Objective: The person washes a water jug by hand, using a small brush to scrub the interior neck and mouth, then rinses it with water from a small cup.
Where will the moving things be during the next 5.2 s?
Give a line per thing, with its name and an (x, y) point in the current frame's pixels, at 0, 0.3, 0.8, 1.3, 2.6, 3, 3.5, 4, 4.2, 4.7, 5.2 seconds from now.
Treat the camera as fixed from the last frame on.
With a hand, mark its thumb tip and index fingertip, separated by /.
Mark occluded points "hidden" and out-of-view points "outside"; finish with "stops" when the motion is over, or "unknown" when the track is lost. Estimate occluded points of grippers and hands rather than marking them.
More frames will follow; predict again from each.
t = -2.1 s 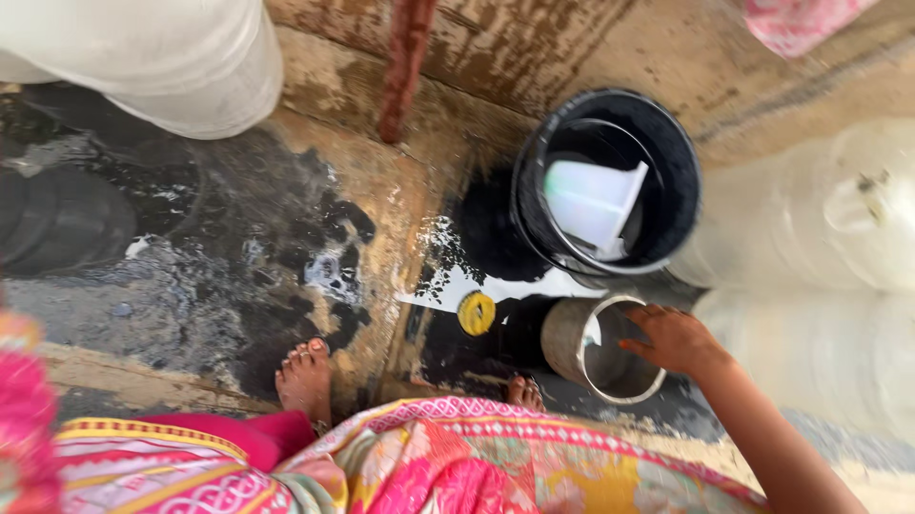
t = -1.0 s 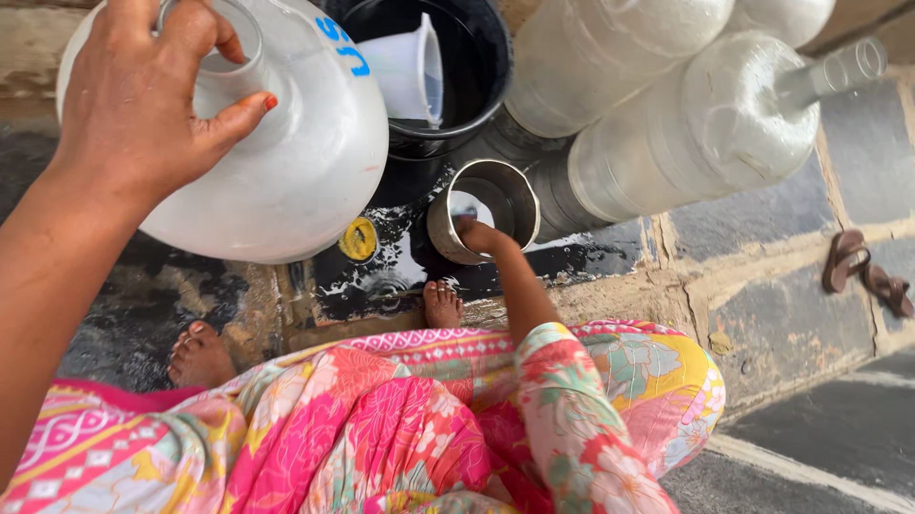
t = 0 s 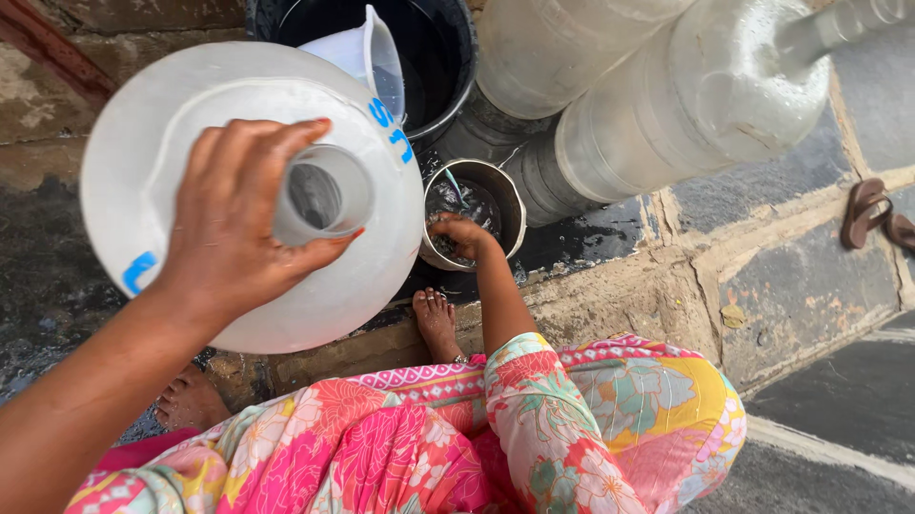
large clear water jug with blue letters: (252, 197) (307, 207) (360, 224) (360, 241) (338, 247) (331, 244) (321, 245) (217, 216) (207, 212) (200, 205) (241, 219)
handful of small dark pebbles: (446, 236) (474, 214) (501, 219) (509, 224) (570, 172) (570, 171) (563, 178) hidden hidden hidden hidden
left hand: (351, 234)/(316, 127) (414, 238)/(403, 151) (480, 238)/(478, 158) (486, 237)/(478, 161) (506, 234)/(509, 166) (510, 233)/(514, 166) (481, 246)/(465, 172) (275, 222)/(208, 130) (258, 225)/(184, 140) (276, 216)/(201, 127) (346, 221)/(296, 141)
right hand: (430, 230)/(428, 222) (490, 189)/(474, 197) (518, 202)/(511, 197) (528, 206)/(519, 197) (633, 149)/(582, 134) (617, 153)/(580, 132) (603, 165)/(576, 156) (443, 241)/(463, 234) (425, 223)/(443, 217) (418, 243)/(424, 238) (471, 200)/(456, 211)

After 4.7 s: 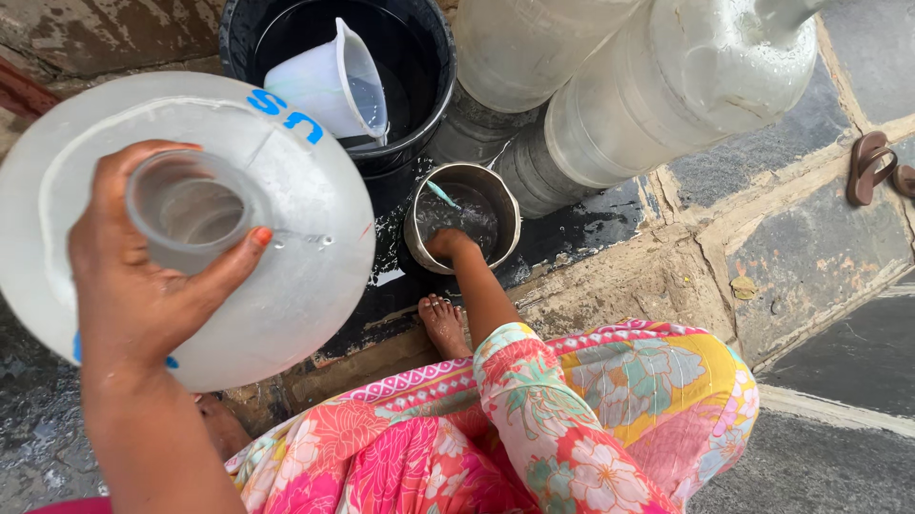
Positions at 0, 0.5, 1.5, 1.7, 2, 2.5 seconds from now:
large clear water jug with blue letters: (186, 231) (230, 240) (327, 258) stops
handful of small dark pebbles: hidden (462, 220) (549, 189) (579, 161) (556, 155) (555, 163)
left hand: (265, 234)/(176, 153) (337, 230)/(274, 155) (481, 218)/(463, 152) (496, 212)/(483, 152) (506, 209)/(495, 154) (522, 211)/(499, 157)
right hand: (423, 243)/(428, 238) (469, 195)/(456, 208) (576, 172)/(575, 157) (615, 139)/(613, 121) (606, 125)/(577, 114) (612, 136)/(563, 137)

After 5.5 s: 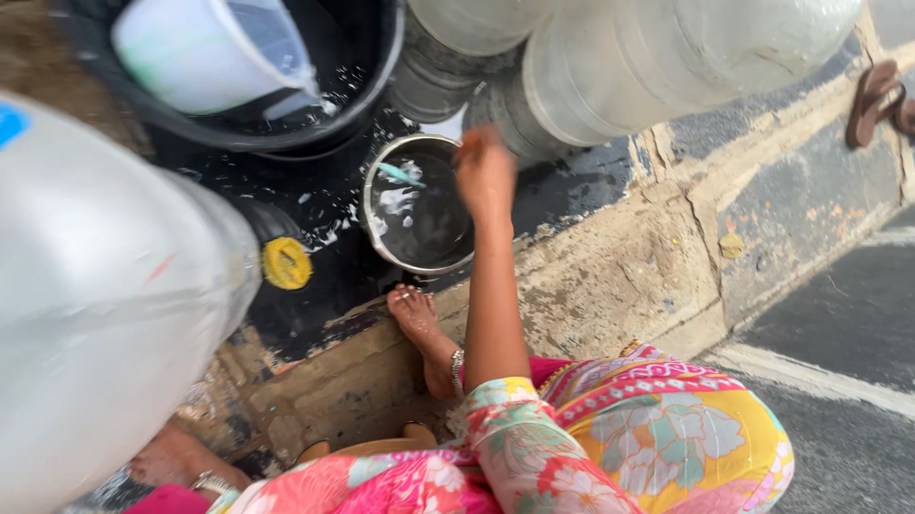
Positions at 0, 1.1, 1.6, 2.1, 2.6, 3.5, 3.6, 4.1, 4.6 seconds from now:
purple and teal toothbrush: (400, 176) (394, 176) outside outside outside outside outside outside outside
right hand: (469, 158)/(479, 147) (350, 207)/(387, 196) outside outside outside unknown

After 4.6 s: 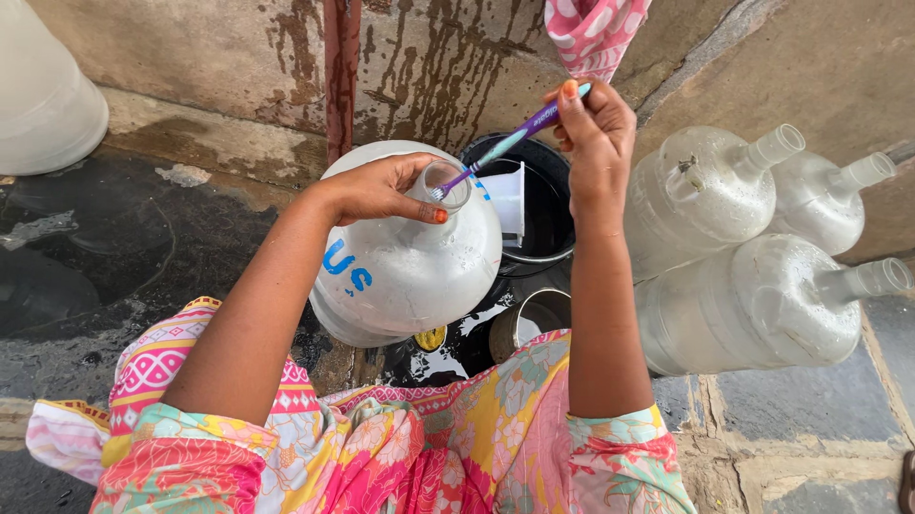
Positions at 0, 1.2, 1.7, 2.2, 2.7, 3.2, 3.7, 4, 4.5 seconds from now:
large clear water jug with blue letters: (405, 246) (405, 246) (404, 245) (406, 246) (409, 251) (398, 212) stops
purple and teal toothbrush: (509, 141) (485, 150) (477, 145) (485, 153) (447, 175) (441, 176) (454, 169) (455, 176) (474, 160)
left hand: (442, 225)/(458, 178) (442, 226)/(458, 178) (440, 227)/(457, 178) (442, 230)/(458, 179) (451, 235)/(447, 172) (436, 240)/(441, 160) (433, 240)/(443, 176) (435, 245)/(445, 178) (431, 237)/(441, 172)
right hand: (553, 97)/(541, 110) (517, 113)/(510, 120) (509, 101)/(497, 110) (531, 96)/(517, 110) (444, 144)/(448, 145) (447, 150)/(445, 149) (476, 142)/(462, 153) (461, 143)/(461, 159) (501, 124)/(495, 134)

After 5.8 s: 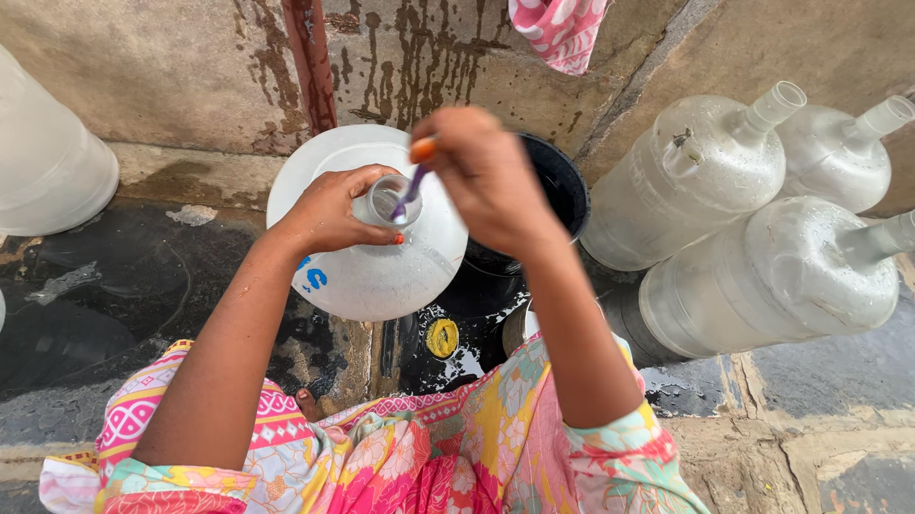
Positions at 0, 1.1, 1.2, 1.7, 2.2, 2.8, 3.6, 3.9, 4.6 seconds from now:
purple and teal toothbrush: (415, 183) (401, 181) (406, 185) (390, 209) (390, 202) (396, 205) (412, 206) (404, 207) (394, 193)
left hand: (397, 248)/(402, 186) (414, 238)/(398, 178) (408, 245)/(402, 182) (388, 261)/(403, 189) (378, 256)/(405, 190) (376, 254)/(405, 188) (376, 257)/(402, 202) (374, 258)/(402, 201) (409, 248)/(396, 170)
right hand: (428, 154)/(427, 154) (407, 148)/(406, 156) (413, 150)/(412, 160) (387, 186)/(394, 184) (399, 177)/(396, 171) (395, 179)/(395, 176) (433, 185)/(426, 179) (421, 182)/(417, 180) (408, 168)/(403, 161)

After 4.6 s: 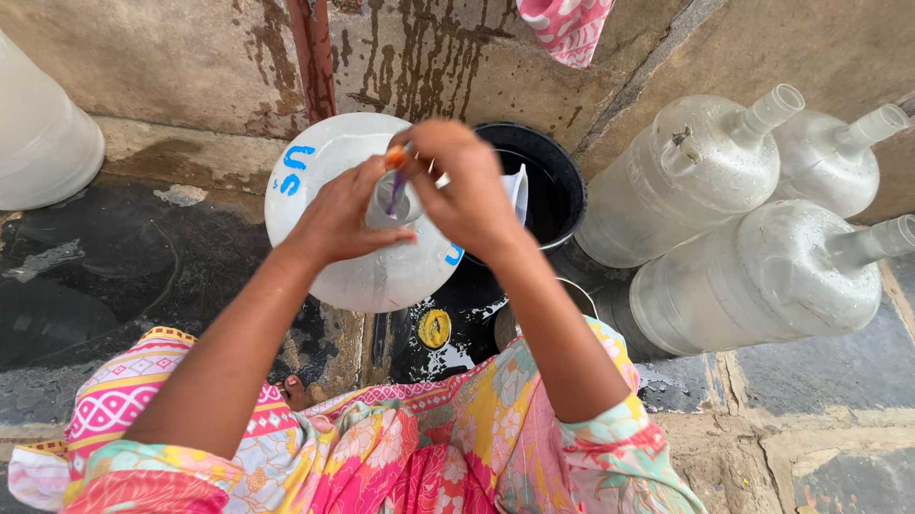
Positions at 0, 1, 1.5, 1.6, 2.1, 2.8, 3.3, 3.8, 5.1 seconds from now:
large clear water jug with blue letters: (366, 214) (364, 228) stops
purple and teal toothbrush: (397, 183) (397, 208) (417, 200) (411, 206) (408, 217) (392, 216) (399, 216) (407, 195) (381, 212)
left hand: (408, 239)/(398, 161) (385, 258)/(400, 194) (376, 260)/(409, 202) (374, 259)/(409, 197) (371, 258)/(407, 200) (382, 259)/(407, 195) (388, 262)/(404, 212) (406, 253)/(404, 187) (380, 253)/(404, 180)
right hand: (412, 158)/(407, 151) (395, 183)/(395, 182) (436, 164)/(435, 175) (428, 174)/(427, 182) (432, 195)/(430, 198) (394, 195)/(392, 193) (389, 180)/(397, 192) (423, 159)/(417, 174) (384, 187)/(385, 181)

